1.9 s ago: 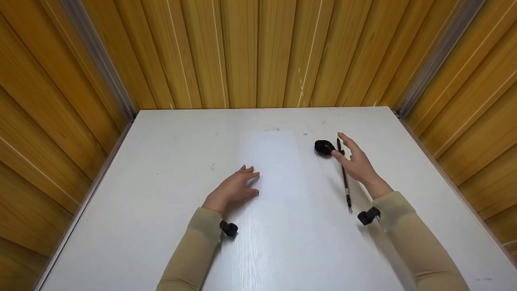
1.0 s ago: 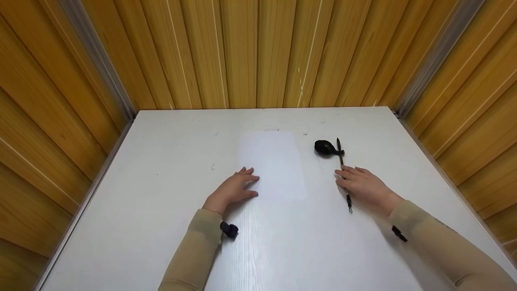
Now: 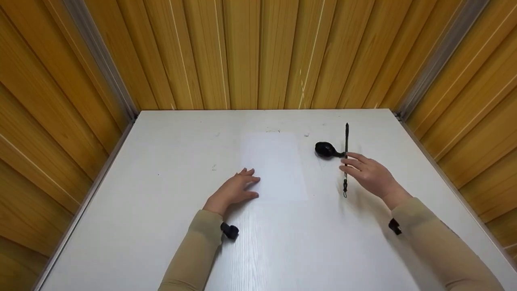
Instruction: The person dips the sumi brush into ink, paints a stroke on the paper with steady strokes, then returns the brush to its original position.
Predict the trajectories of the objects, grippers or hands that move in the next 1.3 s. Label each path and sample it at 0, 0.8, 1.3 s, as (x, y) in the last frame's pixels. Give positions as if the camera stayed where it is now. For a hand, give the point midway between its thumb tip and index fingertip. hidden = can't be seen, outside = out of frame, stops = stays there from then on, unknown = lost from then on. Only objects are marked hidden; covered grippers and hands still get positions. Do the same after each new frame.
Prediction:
long dark sumi brush: (347, 158) (385, 127) (372, 141)
right hand: (349, 170) (397, 126) (390, 138)

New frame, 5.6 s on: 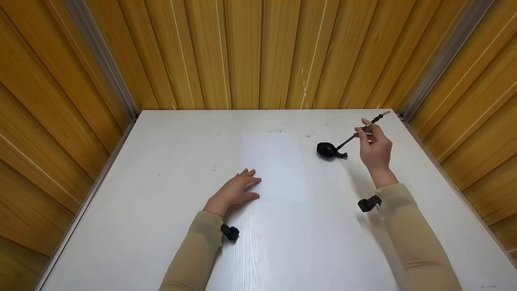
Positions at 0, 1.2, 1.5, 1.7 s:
long dark sumi brush: (359, 133) (364, 146) (346, 140) (332, 136)
right hand: (365, 127) (385, 146) (367, 138) (351, 133)

